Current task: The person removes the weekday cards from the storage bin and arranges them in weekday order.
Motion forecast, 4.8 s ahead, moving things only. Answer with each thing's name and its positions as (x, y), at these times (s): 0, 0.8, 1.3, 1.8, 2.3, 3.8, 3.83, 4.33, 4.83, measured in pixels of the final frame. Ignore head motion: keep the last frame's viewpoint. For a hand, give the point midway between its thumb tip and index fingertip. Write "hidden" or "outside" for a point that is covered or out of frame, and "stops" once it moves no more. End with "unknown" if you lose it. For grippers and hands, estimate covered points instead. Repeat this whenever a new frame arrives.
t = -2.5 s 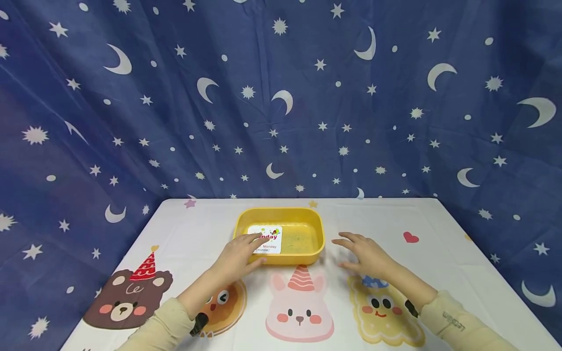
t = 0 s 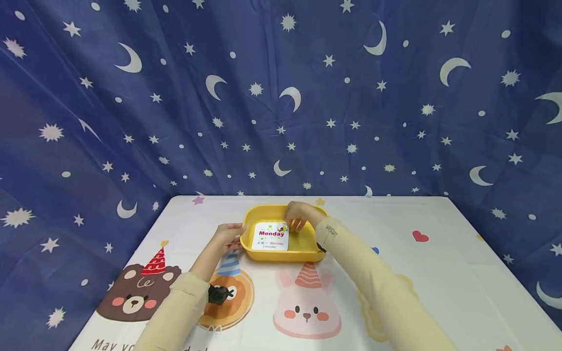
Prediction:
Monday flashcard: (270, 236) (270, 236) (272, 236) (273, 231) (277, 227) (311, 214) (313, 215) (335, 224) (357, 225)
right hand: (283, 221) (281, 229) (281, 228) (279, 223) (282, 214) (322, 205) (323, 205) (345, 215) (367, 217)

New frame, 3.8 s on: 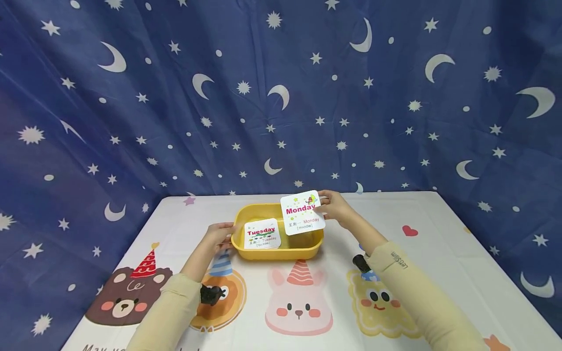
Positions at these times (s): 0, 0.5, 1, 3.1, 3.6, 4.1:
Monday flashcard: (302, 213) (324, 222) (346, 221) hidden hidden (338, 226)
right hand: (313, 203) (335, 213) (356, 213) unknown

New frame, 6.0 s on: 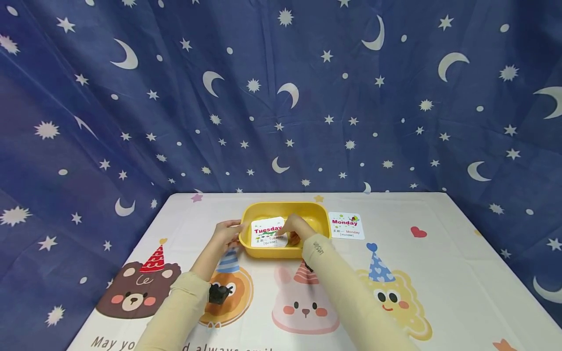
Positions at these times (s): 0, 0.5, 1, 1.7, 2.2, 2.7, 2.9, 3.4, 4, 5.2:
Tuesday flashcard: hidden (269, 232) (269, 231) (272, 228) (273, 226) (274, 223) (276, 223) (288, 224) (310, 235) hidden

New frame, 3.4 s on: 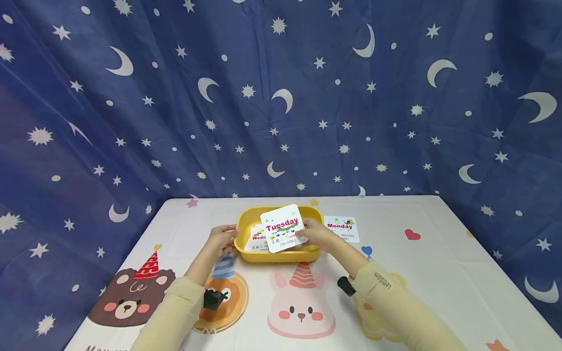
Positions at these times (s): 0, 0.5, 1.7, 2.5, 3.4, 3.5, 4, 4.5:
Tuesday flashcard: (284, 228) (305, 238) hidden (378, 230) stops
right hand: (293, 230) (315, 237) unknown

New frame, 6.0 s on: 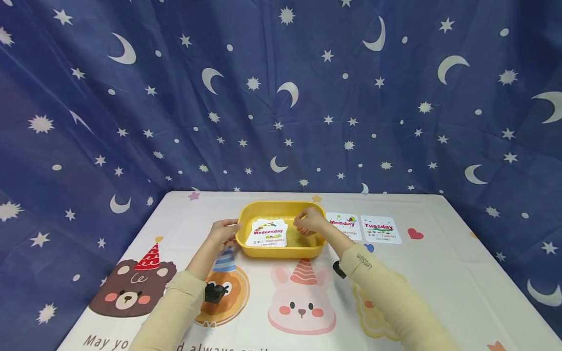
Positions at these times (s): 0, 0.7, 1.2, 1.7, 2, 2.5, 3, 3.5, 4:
Wednesday flashcard: (267, 233) (268, 233) (268, 232) (271, 231) (279, 228) (284, 221) (297, 221) (334, 220) (358, 232)
right hand: (294, 224) (286, 237) (282, 240) (288, 242) (290, 237) (292, 224) (306, 222) (343, 225) (367, 234)

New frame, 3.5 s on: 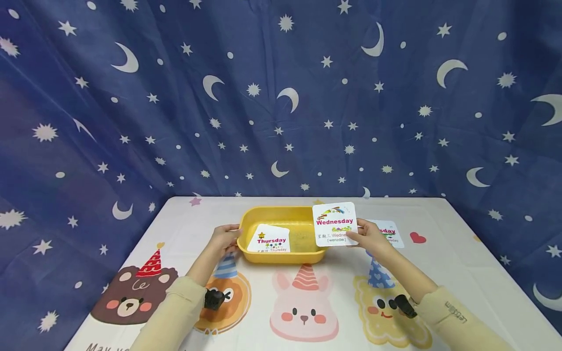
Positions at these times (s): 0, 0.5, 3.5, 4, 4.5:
Wednesday flashcard: (335, 224) (360, 236) (420, 237) stops
right hand: (344, 229) (369, 238) (435, 242) unknown

